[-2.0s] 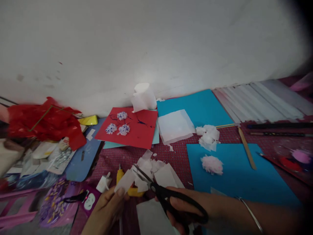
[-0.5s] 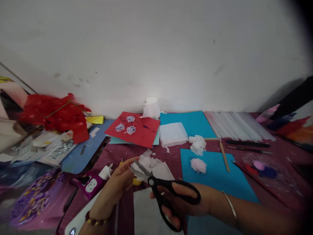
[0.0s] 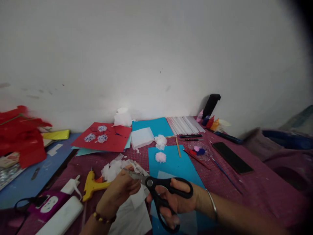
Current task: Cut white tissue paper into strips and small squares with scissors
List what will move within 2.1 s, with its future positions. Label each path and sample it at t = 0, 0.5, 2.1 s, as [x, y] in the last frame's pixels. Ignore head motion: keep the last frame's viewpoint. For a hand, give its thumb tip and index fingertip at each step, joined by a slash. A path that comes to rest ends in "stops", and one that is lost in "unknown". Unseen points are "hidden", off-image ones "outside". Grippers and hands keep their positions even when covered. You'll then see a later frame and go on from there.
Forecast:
black-handled scissors: [156, 187] [213, 192] [231, 212]
short white tissue strip: [134, 175] [123, 177] [171, 203]
left hand: [141, 173]/[136, 178] [127, 187]/[124, 176] [157, 193]/[170, 190]
right hand: [174, 177]/[151, 203] [221, 208]/[201, 185] [174, 214]/[168, 204]

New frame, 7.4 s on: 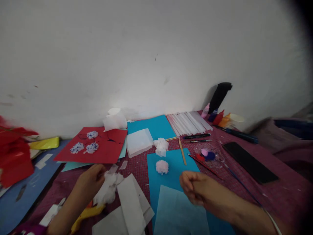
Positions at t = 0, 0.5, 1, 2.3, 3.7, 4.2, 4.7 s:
tiny white tissue bits: hidden [132, 121] [132, 143] hidden hidden [135, 120] [132, 121]

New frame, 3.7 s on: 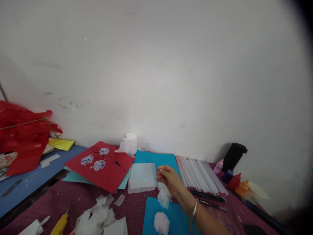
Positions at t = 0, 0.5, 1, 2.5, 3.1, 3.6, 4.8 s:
right hand: [159, 169]/[159, 170] [149, 144]/[149, 142] [200, 207]/[198, 207] outside outside outside unknown

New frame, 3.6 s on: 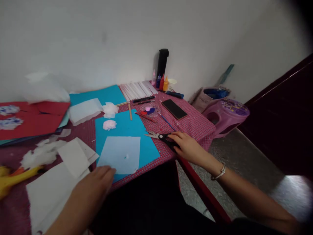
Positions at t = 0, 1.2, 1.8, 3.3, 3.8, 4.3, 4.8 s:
black-handled scissors: [166, 138] [183, 179] [174, 173] [171, 170] [170, 170] [169, 168] [168, 167]
thin white tissue sheet: [120, 154] [135, 153] [135, 153] [137, 156] [139, 160] [139, 161] [143, 167]
left hand: [106, 177]/[116, 170] [144, 167]/[145, 172] [146, 170]/[150, 165] [151, 173]/[153, 170] [153, 180]/[156, 175] [153, 182]/[156, 177] [158, 186]/[161, 184]
right hand: [175, 145]/[168, 136] [192, 197]/[175, 180] [175, 183]/[169, 177] [175, 176]/[168, 179] [171, 177]/[169, 178] [172, 173]/[170, 178] [166, 171]/[166, 175]

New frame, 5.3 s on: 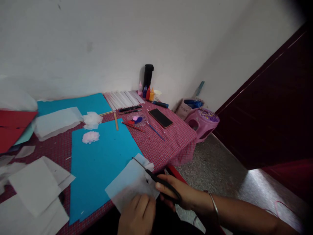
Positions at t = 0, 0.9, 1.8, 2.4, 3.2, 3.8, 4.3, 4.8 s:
black-handled scissors: [157, 180] [157, 190] [147, 153] [93, 153] [6, 177] [4, 173] [4, 171] [0, 173]
thin white tissue sheet: [131, 185] [99, 177] stops
long white tissue strip: [144, 162] [144, 162] [128, 137] [13, 188] outside outside outside outside
left hand: [151, 204]/[154, 202] [121, 181]/[123, 182] [137, 146]/[139, 143] [20, 179]/[32, 179] unknown
right hand: [156, 185]/[155, 190] [168, 196]/[152, 186] [161, 150]/[145, 159] [97, 152]/[91, 165] [2, 178]/[7, 190] outside/[7, 182] outside/[10, 183] outside

